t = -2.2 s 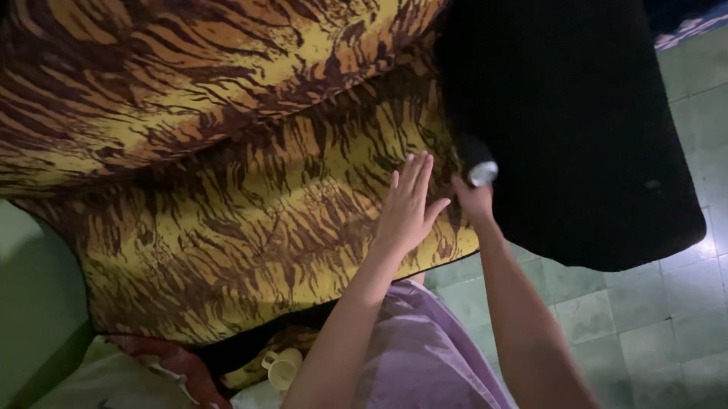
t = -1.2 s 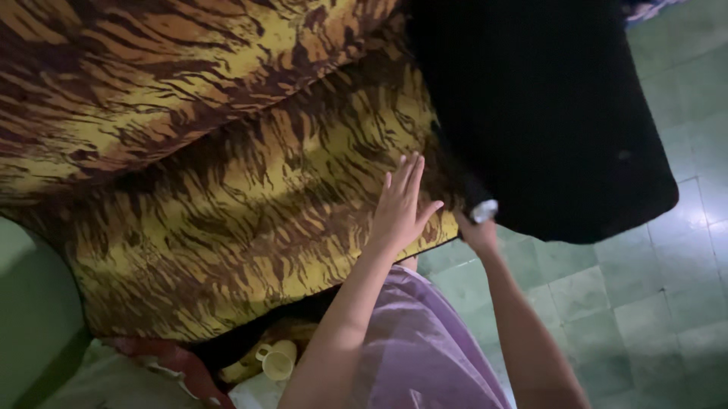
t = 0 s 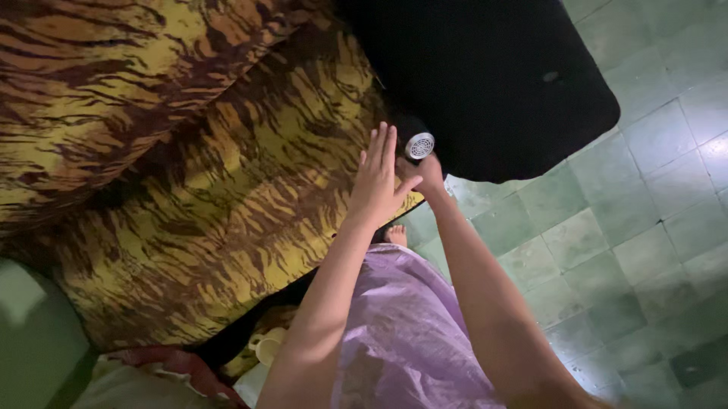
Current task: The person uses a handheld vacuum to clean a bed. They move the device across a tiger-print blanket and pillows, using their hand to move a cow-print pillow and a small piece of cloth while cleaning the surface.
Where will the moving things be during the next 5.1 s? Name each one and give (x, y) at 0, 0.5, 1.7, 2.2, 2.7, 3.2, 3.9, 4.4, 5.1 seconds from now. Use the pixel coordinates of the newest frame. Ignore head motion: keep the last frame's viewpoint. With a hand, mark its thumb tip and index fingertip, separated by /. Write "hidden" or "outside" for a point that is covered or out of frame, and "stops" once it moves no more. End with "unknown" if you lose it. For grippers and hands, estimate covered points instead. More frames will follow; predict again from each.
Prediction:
black handheld vacuum: (412, 132) (449, 205) (437, 200) (395, 165) (376, 156) (379, 153) (361, 153) (351, 152) (342, 146)
left hand: (422, 177)/(390, 127) (425, 205)/(397, 155) (428, 217)/(399, 166) (387, 216)/(344, 170) (374, 213)/(333, 172) (369, 207)/(326, 164) (369, 205)/(327, 164) (362, 208)/(317, 169) (342, 205)/(301, 169)
right hand: (403, 162)/(408, 160) (443, 233)/(453, 231) (430, 227)/(437, 221) (398, 197)/(407, 179) (378, 187)/(380, 169) (380, 186)/(383, 179) (358, 185)/(359, 170) (354, 185)/(357, 168) (356, 174)/(358, 160)

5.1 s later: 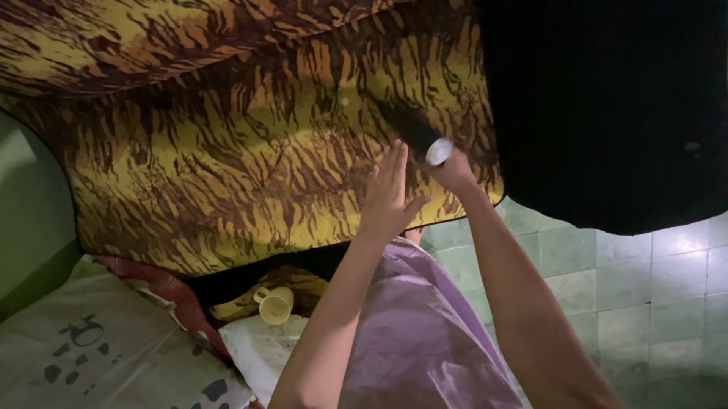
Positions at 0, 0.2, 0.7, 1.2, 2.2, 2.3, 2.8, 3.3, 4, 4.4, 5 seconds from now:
black handheld vacuum: (420, 133) (414, 124) (394, 106) (396, 80) (285, 164) (299, 141) (276, 108) (291, 116) (278, 108) (283, 107) (277, 97)
left hand: (432, 197)/(402, 146) (430, 191)/(398, 140) (409, 187)/(372, 139) (391, 174)/(350, 127) (321, 187)/(271, 158) (313, 192)/(263, 165) (273, 188)/(218, 164) (258, 181)/(207, 155) (266, 182)/(214, 154) (266, 181)/(214, 152) (269, 180)/(221, 150)
right hand: (423, 166)/(429, 153) (414, 156)/(420, 146) (387, 143)/(397, 133) (391, 119)/(401, 105) (310, 179)/(313, 165) (303, 174)/(309, 159) (284, 142)/(297, 126) (300, 147)/(311, 128) (294, 138)/(302, 118) (291, 138)/(309, 125) (273, 136)/(285, 136)

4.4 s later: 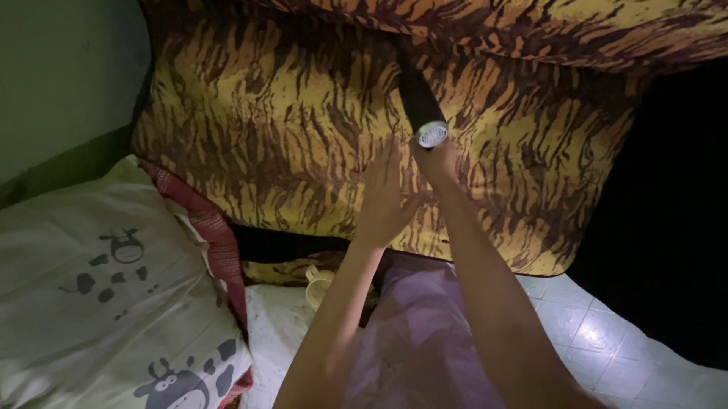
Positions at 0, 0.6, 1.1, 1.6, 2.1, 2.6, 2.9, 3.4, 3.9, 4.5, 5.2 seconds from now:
black handheld vacuum: (421, 107) (435, 100) (426, 110) (421, 115) (422, 110) (418, 111) (426, 108) (446, 142) (534, 211) (542, 297) (505, 296)
left hand: (430, 192)/(394, 141) (434, 192)/(399, 141) (441, 196)/(405, 139) (436, 195)/(398, 141) (435, 196)/(397, 144) (432, 197)/(398, 147) (436, 190)/(400, 136) (470, 215)/(437, 164) (554, 272)/(548, 218) (577, 348)/(595, 289) (514, 388)/(540, 328)
right hand: (414, 140)/(433, 134) (414, 135)/(417, 138) (412, 146)/(427, 137) (412, 151)/(425, 141) (413, 142)/(433, 136) (414, 148)/(433, 142) (420, 143)/(434, 135) (441, 176)/(456, 160) (523, 241)/(544, 224) (531, 321)/(544, 309) (493, 322)/(500, 326)

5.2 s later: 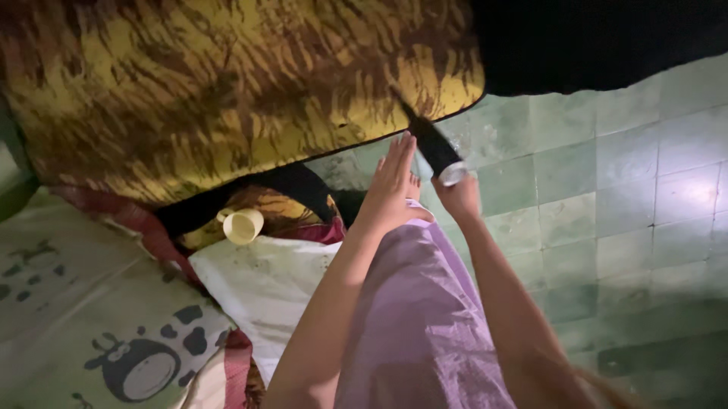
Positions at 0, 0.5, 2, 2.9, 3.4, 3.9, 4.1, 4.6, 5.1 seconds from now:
black handheld vacuum: (436, 149) (378, 137) (240, 149) (253, 163) (239, 166) (231, 168) (272, 159) (289, 134) (266, 127)
left hand: (432, 221)/(411, 139) (376, 231)/(326, 163) (244, 214)/(165, 189) (211, 220)/(132, 207) (187, 221)/(118, 217) (200, 216)/(136, 209) (206, 219)/(142, 207) (223, 211)/(153, 195) (222, 200)/(153, 185)
right hand: (434, 181)/(447, 182) (379, 174)/(388, 174) (272, 170)/(264, 142) (277, 177)/(263, 145) (264, 179)/(257, 152) (254, 184)/(252, 160) (288, 186)/(293, 163) (296, 158)/(309, 139) (278, 152)/(287, 130)

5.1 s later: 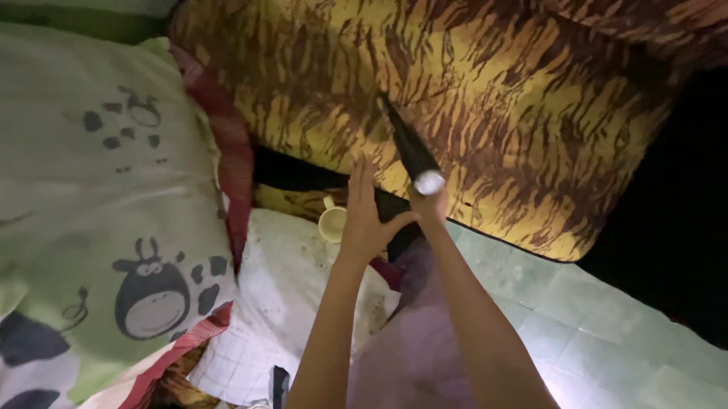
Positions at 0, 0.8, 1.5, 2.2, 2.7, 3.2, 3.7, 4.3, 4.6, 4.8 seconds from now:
black handheld vacuum: (416, 157) (455, 89) (476, 48) (487, 50) (481, 58) (496, 80) (483, 68) (570, 129) (592, 170) (604, 189)
left hand: (418, 215)/(368, 157) (494, 112)/(445, 45) (517, 94)/(473, 16) (518, 93)/(477, 17) (529, 93)/(487, 24) (541, 81)/(502, 5) (554, 106)/(514, 30) (606, 148)/(582, 61) (633, 194)/(654, 103) (655, 214)/(687, 126)
right hand: (410, 182)/(429, 171) (451, 113)/(462, 113) (462, 83)/(478, 86) (469, 82)/(486, 80) (470, 92)/(486, 92) (482, 113)/(499, 110) (474, 106)/(492, 99) (541, 154)/(555, 153) (567, 193)/(581, 188) (585, 215)/(609, 211)

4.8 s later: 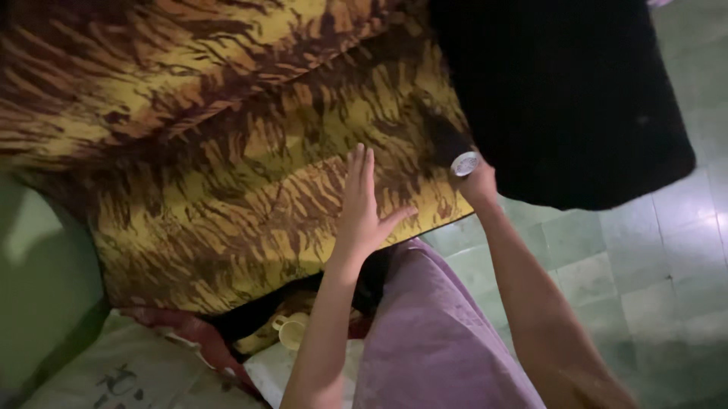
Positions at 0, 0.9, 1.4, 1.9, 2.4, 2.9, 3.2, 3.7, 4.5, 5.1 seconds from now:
black handheld vacuum: (449, 143) (565, 121) (600, 48) (603, 67) (594, 3) outside outside outside outside outside
left hand: (416, 208)/(370, 149) (562, 219)/(531, 133) (657, 159)/(625, 53) (707, 126)/(662, 12) (713, 93)/outside (650, 6)/outside (622, 5)/outside (603, 9)/outside outside outside
right hand: (454, 173)/(470, 153) (568, 164)/(601, 125) (589, 83)/(620, 52) (594, 100)/(627, 64) (584, 44)/(606, 12) outside outside outside outside outside

